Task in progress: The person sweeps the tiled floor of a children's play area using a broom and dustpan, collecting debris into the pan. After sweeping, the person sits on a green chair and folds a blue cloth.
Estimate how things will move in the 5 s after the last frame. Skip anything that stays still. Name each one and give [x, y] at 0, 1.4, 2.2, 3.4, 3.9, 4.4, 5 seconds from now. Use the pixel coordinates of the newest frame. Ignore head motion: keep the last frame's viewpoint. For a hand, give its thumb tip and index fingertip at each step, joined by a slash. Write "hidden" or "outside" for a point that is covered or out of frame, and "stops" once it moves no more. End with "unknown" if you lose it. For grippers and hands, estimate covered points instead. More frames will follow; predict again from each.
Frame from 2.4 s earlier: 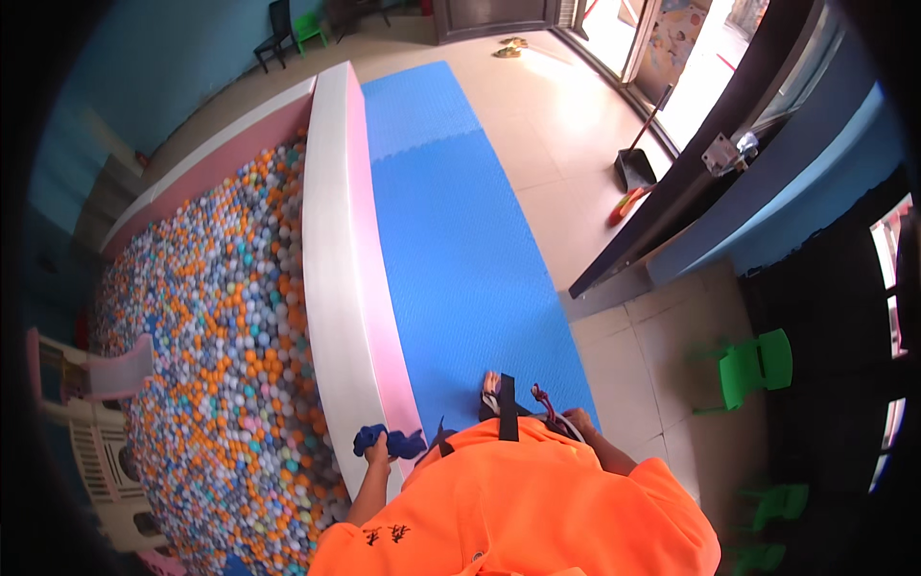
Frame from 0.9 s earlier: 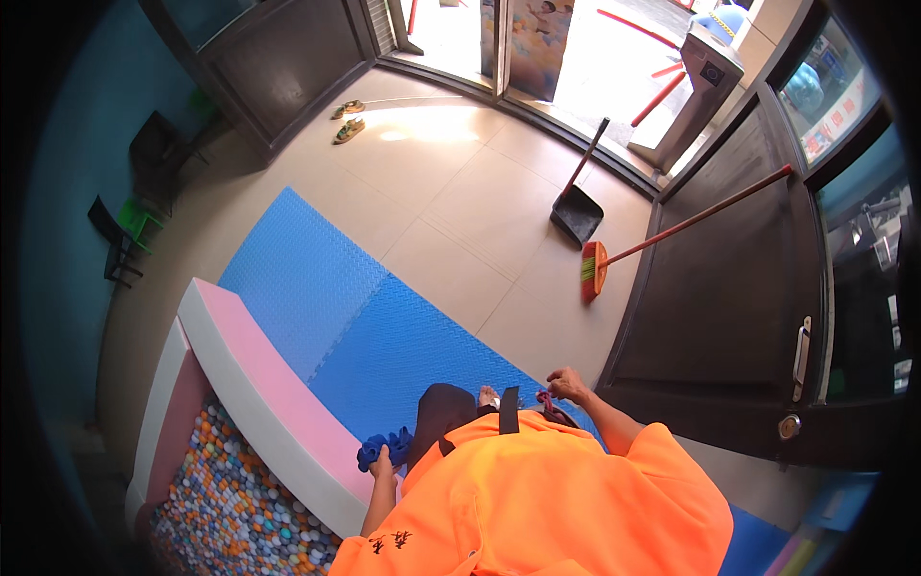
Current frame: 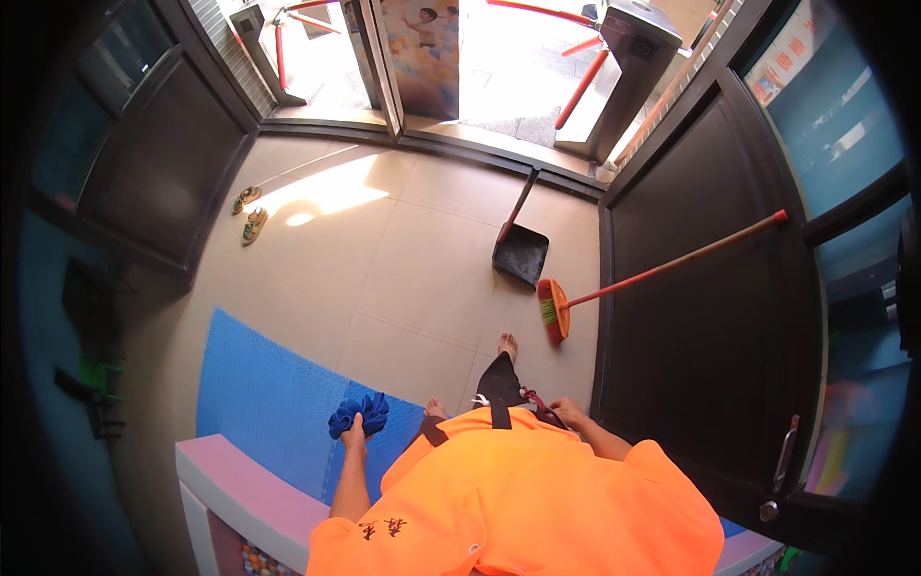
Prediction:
red-orange broom: [651, 274] [598, 319] [578, 232] [540, 370] [410, 308] [339, 296] [361, 245]
black long-handled dustpan: [520, 251] [520, 251] [501, 233] [362, 324] [331, 328] stops
blue cloth: [360, 415] [478, 203] [465, 209] [307, 362] [285, 368] [286, 327] [279, 353]
left hand: [358, 413]/[352, 413] [488, 210]/[478, 188] [477, 198]/[474, 201] [287, 337]/[289, 338] [275, 349]/[276, 351] [285, 313]/[288, 315] [275, 337]/[277, 338]
right hand: [547, 411]/[548, 410] [622, 360]/[623, 363] [585, 295]/[593, 285] [536, 459]/[547, 452] [431, 361]/[436, 357] [363, 347]/[380, 340] [402, 286]/[418, 270]

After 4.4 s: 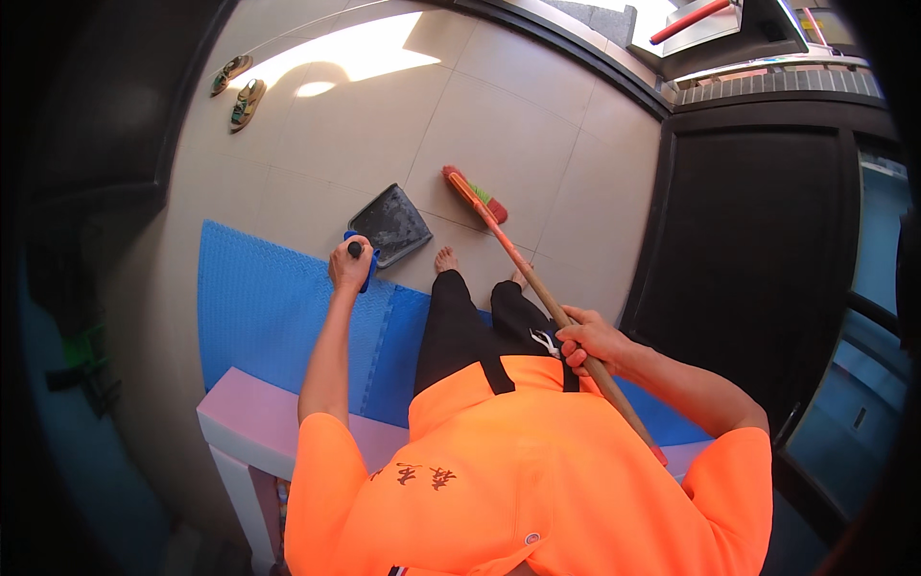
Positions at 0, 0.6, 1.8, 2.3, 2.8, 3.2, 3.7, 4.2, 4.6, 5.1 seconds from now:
red-orange broom: [521, 264] [571, 201] [620, 56] outside outside outside outside [423, 5] [390, 53] [305, 71]
black long-handled dustpan: [389, 228] [379, 239] [365, 212] [330, 156] [253, 89] [247, 76] [255, 49] [249, 60] [256, 117] [289, 191]
blue cloth: [367, 265] [361, 301] [384, 293] [338, 231] [271, 160] [265, 122] [248, 103] [239, 139] [266, 188] [334, 278]
left hand: [364, 245]/[365, 245] [352, 280]/[352, 279] [342, 301]/[340, 301] [304, 237]/[302, 239] [247, 169]/[249, 170] [235, 141]/[235, 145] [225, 114]/[226, 116] [228, 138]/[228, 139] [248, 187]/[249, 187] [303, 290]/[304, 289]
right hand: [562, 334]/[556, 310] [624, 274]/[616, 239] [625, 64]/[627, 62] outside outside outside outside [500, 37]/[492, 25] [533, 94]/[513, 69] [386, 70]/[366, 63]

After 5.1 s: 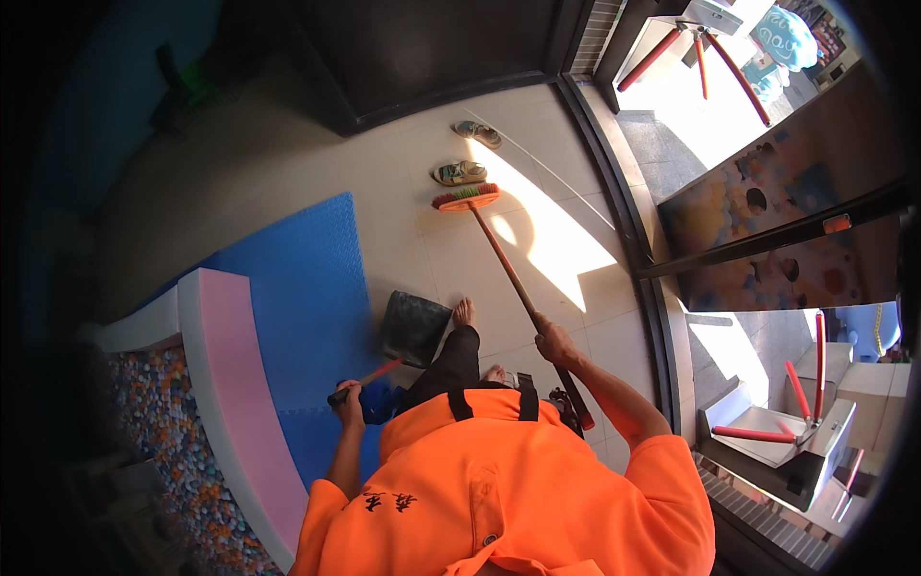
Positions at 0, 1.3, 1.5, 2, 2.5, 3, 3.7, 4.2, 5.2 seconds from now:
red-orange broom: [508, 268] [488, 315] [525, 361] [621, 378] [484, 438] [604, 440] [475, 460] [564, 460] [473, 333]
black long-handled dustpan: [413, 330] [369, 311] [377, 323] [424, 357] [423, 368] [423, 370] [408, 377] [391, 373] [374, 348]
blue cloth: [377, 402] [326, 377] [337, 389] [379, 397] [401, 397] [384, 403] [380, 399] [354, 404] [339, 383]
left hand: [355, 384]/[355, 383] [314, 366]/[314, 364] [322, 372]/[322, 369] [374, 379]/[375, 377] [401, 379]/[401, 378] [384, 386]/[386, 385] [376, 383]/[378, 382] [353, 389]/[355, 388] [333, 367]/[334, 367]
right hand: [541, 337]/[539, 313] [551, 393]/[537, 364] [598, 446]/[583, 419] [618, 436]/[626, 414] [537, 531]/[536, 503] [595, 497]/[604, 482] [509, 543]/[511, 517] [569, 518]/[572, 507] [537, 415]/[528, 389]

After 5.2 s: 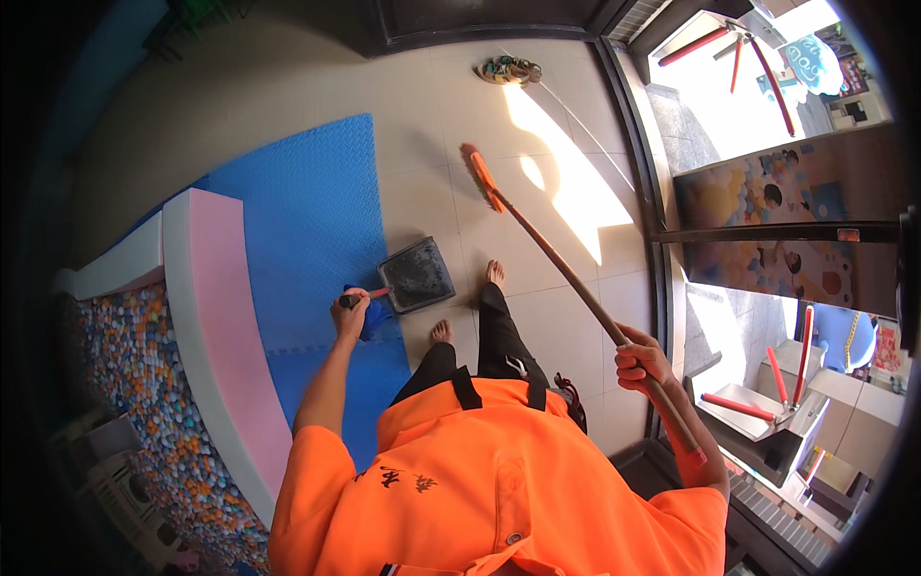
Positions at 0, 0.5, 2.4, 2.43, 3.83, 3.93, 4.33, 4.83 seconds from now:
red-orange broom: [557, 262] [593, 159] [303, 29] [308, 27] outside outside outside outside
black long-handled dustpan: [414, 276] [379, 201] [225, 78] [226, 76] outside outside outside outside
blue cloth: [370, 315] [346, 292] [201, 110] [201, 107] outside outside outside outside
left hand: [364, 297]/[364, 296] [318, 278]/[315, 275] [190, 116]/[190, 117] [188, 114]/[188, 115] outside outside outside outside
right hand: [622, 349]/[608, 323] [608, 193]/[618, 192] [348, 22]/[357, 19] [353, 22]/[363, 20] outside outside outside outside

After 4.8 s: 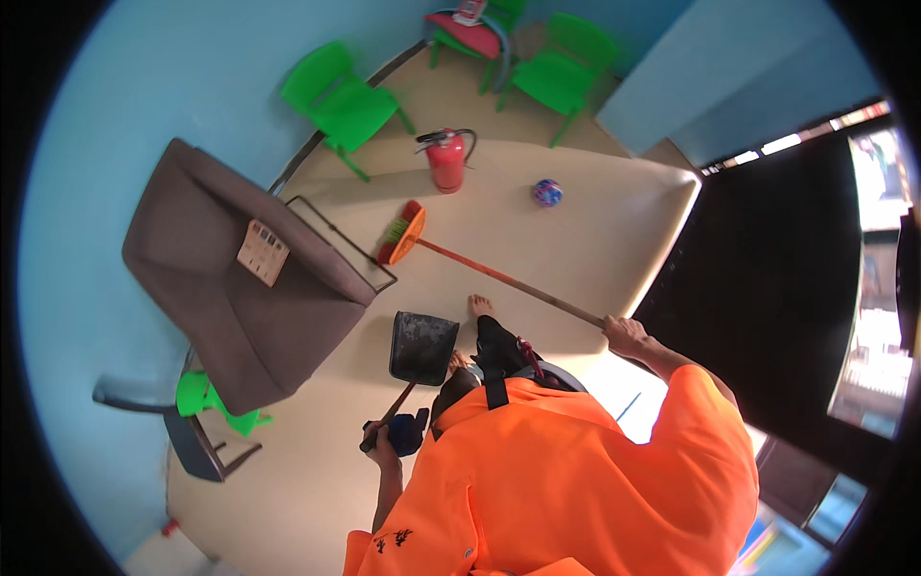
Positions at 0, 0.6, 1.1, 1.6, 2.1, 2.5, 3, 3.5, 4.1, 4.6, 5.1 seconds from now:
red-orange broom: [498, 275] [632, 329] [673, 265] [548, 382] [568, 372] [523, 380] [445, 415] [386, 432] [416, 415] [463, 476] [430, 539]
black long-handled dustpan: [423, 350] [462, 345] [489, 324] [459, 332] [435, 352] [399, 437] [384, 511] [371, 529] [387, 540] [382, 524] [379, 538]
blue cloth: [406, 432] [420, 402] [439, 397] [433, 379] [418, 404] [407, 495] [407, 543] [400, 562] [415, 569] [409, 552] [407, 555]
left hand: [386, 428]/[382, 425] [407, 389]/[406, 385] [424, 381]/[423, 376] [427, 363]/[427, 361] [409, 391]/[408, 391] [386, 489]/[385, 488] [386, 547]/[384, 545] [387, 563]/[386, 563] [400, 574]/[399, 573] [394, 551]/[392, 549] [391, 548]/[388, 547]
right hand: [605, 332]/[609, 328] [672, 434]/[673, 439] [673, 325]/[672, 331] [590, 509]/[597, 506] [622, 480]/[624, 483] [624, 461]/[626, 456] [536, 473]/[538, 468] [473, 471]/[473, 464] [530, 451]/[521, 429] [589, 528]/[587, 515] outside/[514, 569]

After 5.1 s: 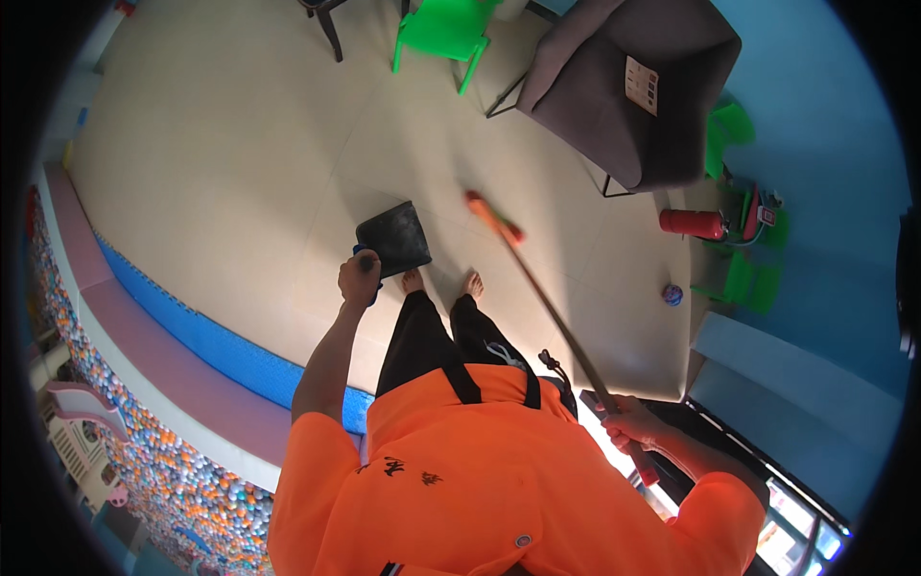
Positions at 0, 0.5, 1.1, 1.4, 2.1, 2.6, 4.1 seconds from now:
red-orange broom: [548, 307] [424, 258] [418, 129] [323, 69] outside outside [259, 22]
black long-handled dustpan: [393, 239] [365, 227] [297, 217] [271, 210] [236, 115] [229, 120] [245, 132]
blue cloth: [371, 289] [322, 280] [264, 263] [237, 236] [187, 127] [190, 106] [260, 70]
left hand: [378, 261]/[375, 257] [312, 260]/[312, 261] [239, 256]/[238, 259] [203, 235]/[203, 239] [174, 130]/[175, 134] [179, 113]/[184, 117] [253, 76]/[247, 83]
right hand: [603, 425]/[599, 411] [588, 403]/[568, 381] [546, 175]/[544, 154] [399, 82]/[407, 76] outside outside outside

